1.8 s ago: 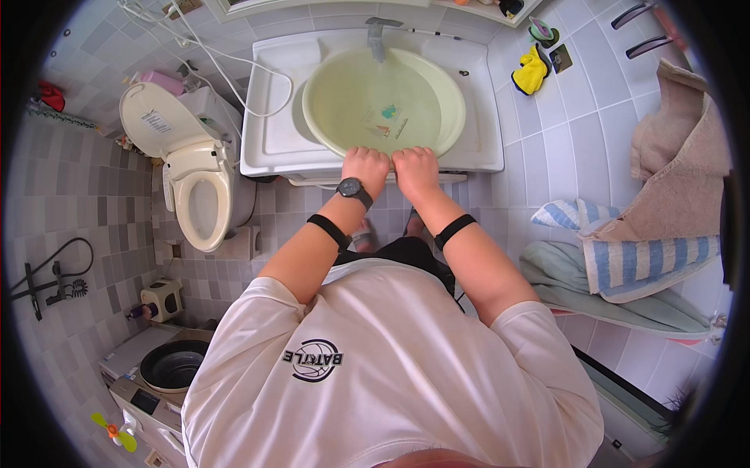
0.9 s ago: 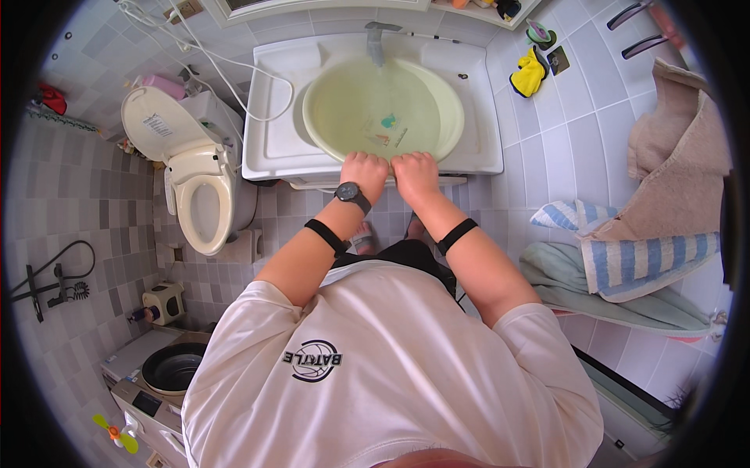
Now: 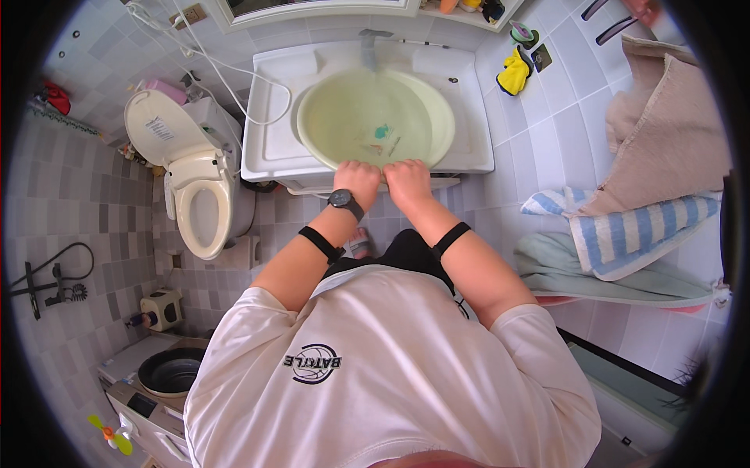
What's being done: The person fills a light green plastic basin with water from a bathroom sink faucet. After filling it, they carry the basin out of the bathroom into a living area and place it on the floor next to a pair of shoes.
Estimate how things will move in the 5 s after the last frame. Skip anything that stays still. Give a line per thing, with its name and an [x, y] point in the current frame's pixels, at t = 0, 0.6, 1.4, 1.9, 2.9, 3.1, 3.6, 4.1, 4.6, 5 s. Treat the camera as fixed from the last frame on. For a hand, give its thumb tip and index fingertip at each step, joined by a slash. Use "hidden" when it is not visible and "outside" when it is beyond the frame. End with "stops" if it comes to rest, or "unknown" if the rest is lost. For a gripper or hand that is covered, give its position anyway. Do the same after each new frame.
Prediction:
light green plastic basin with cartoon print: [376, 119] [379, 130] [378, 138] [377, 145] [377, 145] [377, 147] [376, 154] [375, 150] [377, 152] [385, 182]
left hand: [371, 178]/[370, 180] [373, 189]/[372, 191] [368, 211]/[366, 212] [369, 221]/[366, 223] [368, 222]/[365, 223] [366, 223]/[364, 224] [364, 206]/[359, 192] [286, 134]/[293, 149] [294, 124]/[303, 138] [318, 120]/[324, 138]
right hand: [393, 177]/[392, 179] [395, 186]/[395, 188] [400, 210]/[401, 211] [406, 222]/[407, 217] [408, 71]/[406, 55] [436, 100]/[447, 94] [448, 139]/[455, 139] [447, 140]/[454, 141] [460, 144]/[458, 160] [468, 211]/[460, 225]

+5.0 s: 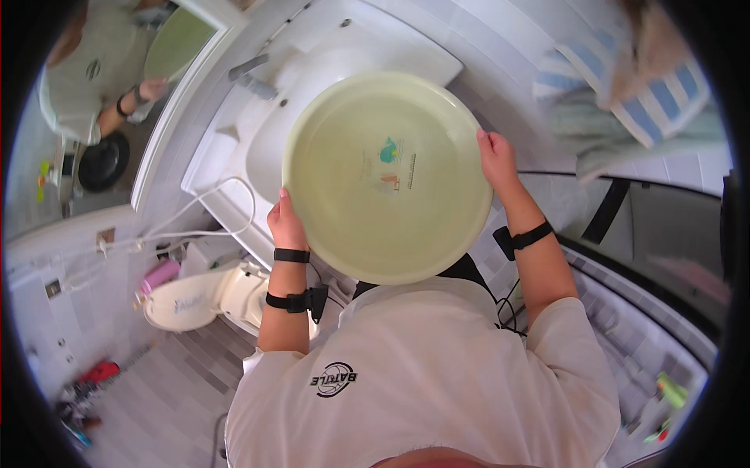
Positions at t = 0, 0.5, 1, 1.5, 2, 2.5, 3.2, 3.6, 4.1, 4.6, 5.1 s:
light green plastic basin with cartoon print: [388, 178] [497, 238] [584, 281] [633, 242] [669, 183] [680, 133] [675, 62] [653, 17] hidden hidden hidden
left hand: [282, 189]/[302, 194] [404, 186]/[409, 198] [564, 218]/[552, 225] [627, 179]/[618, 188] [663, 130]/[658, 140] [667, 92]/[664, 98] [660, 33]/[660, 39] unknown
right hand: [478, 131]/[481, 146] [565, 238]/[555, 244] [611, 296]/[602, 297] [642, 273]/[633, 275] [674, 215]/[668, 217] [688, 161]/[684, 165] [685, 78]/[682, 81] unknown

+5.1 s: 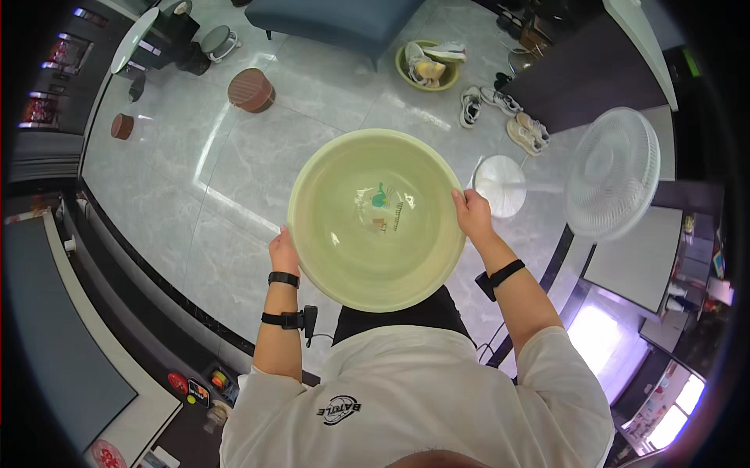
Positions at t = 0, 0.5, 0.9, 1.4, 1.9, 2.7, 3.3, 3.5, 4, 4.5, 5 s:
light green plastic basin with cartoon print: [376, 220] [367, 120] [363, 113] [356, 117] [342, 112] stops
left hand: [281, 222]/[300, 232] [298, 135]/[311, 144] [312, 128]/[318, 140] [308, 130]/[315, 140] [294, 125]/[297, 136] [247, 115]/[248, 122] [180, 187]/[182, 186] [163, 199]/[165, 200] [143, 145]/[144, 150] [141, 53]/[141, 58] [177, 5]/[176, 10]
right hand: [453, 188]/[462, 201] [423, 103]/[432, 112] [402, 100]/[411, 106] [388, 103]/[397, 107] [375, 102]/[382, 103] [410, 143]/[416, 150] [281, 213]/[286, 220] [245, 210]/[253, 215] [222, 142]/[227, 142] [184, 107]/[184, 109] [134, 90]/[137, 91]

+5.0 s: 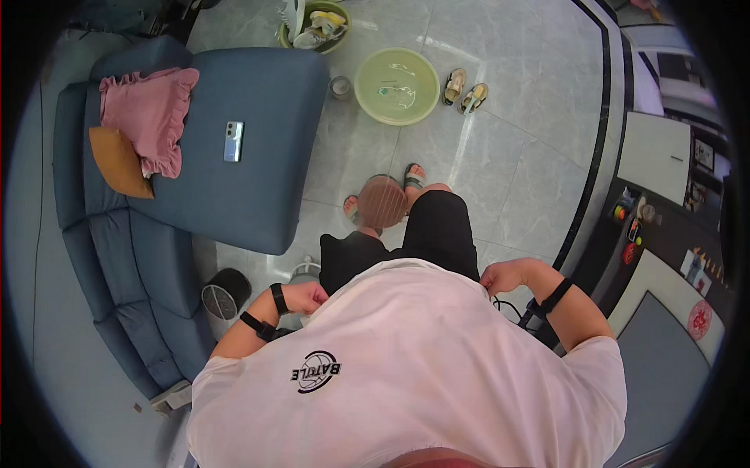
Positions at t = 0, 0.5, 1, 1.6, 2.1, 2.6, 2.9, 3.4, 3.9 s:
white and gray sneaker with yellow heel: [327, 22] [327, 22] [327, 22] [337, 18] [387, 57] [385, 86] [389, 82] [390, 90] [390, 92]
left hand: [326, 319]/[332, 318] [338, 295]/[335, 298] [334, 83]/[331, 87] [333, 11]/[315, 19] [380, 77]/[372, 59] [377, 102]/[375, 86] [371, 105]/[373, 94] [371, 107]/[375, 100] [372, 108]/[377, 101]
right hand: [486, 301]/[481, 299] [505, 263]/[494, 269] [488, 117]/[487, 116] [466, 111]/[467, 110] [470, 127]/[471, 126] [462, 137]/[466, 135] [464, 111]/[472, 110] [469, 109]/[475, 106] [473, 112]/[480, 112]

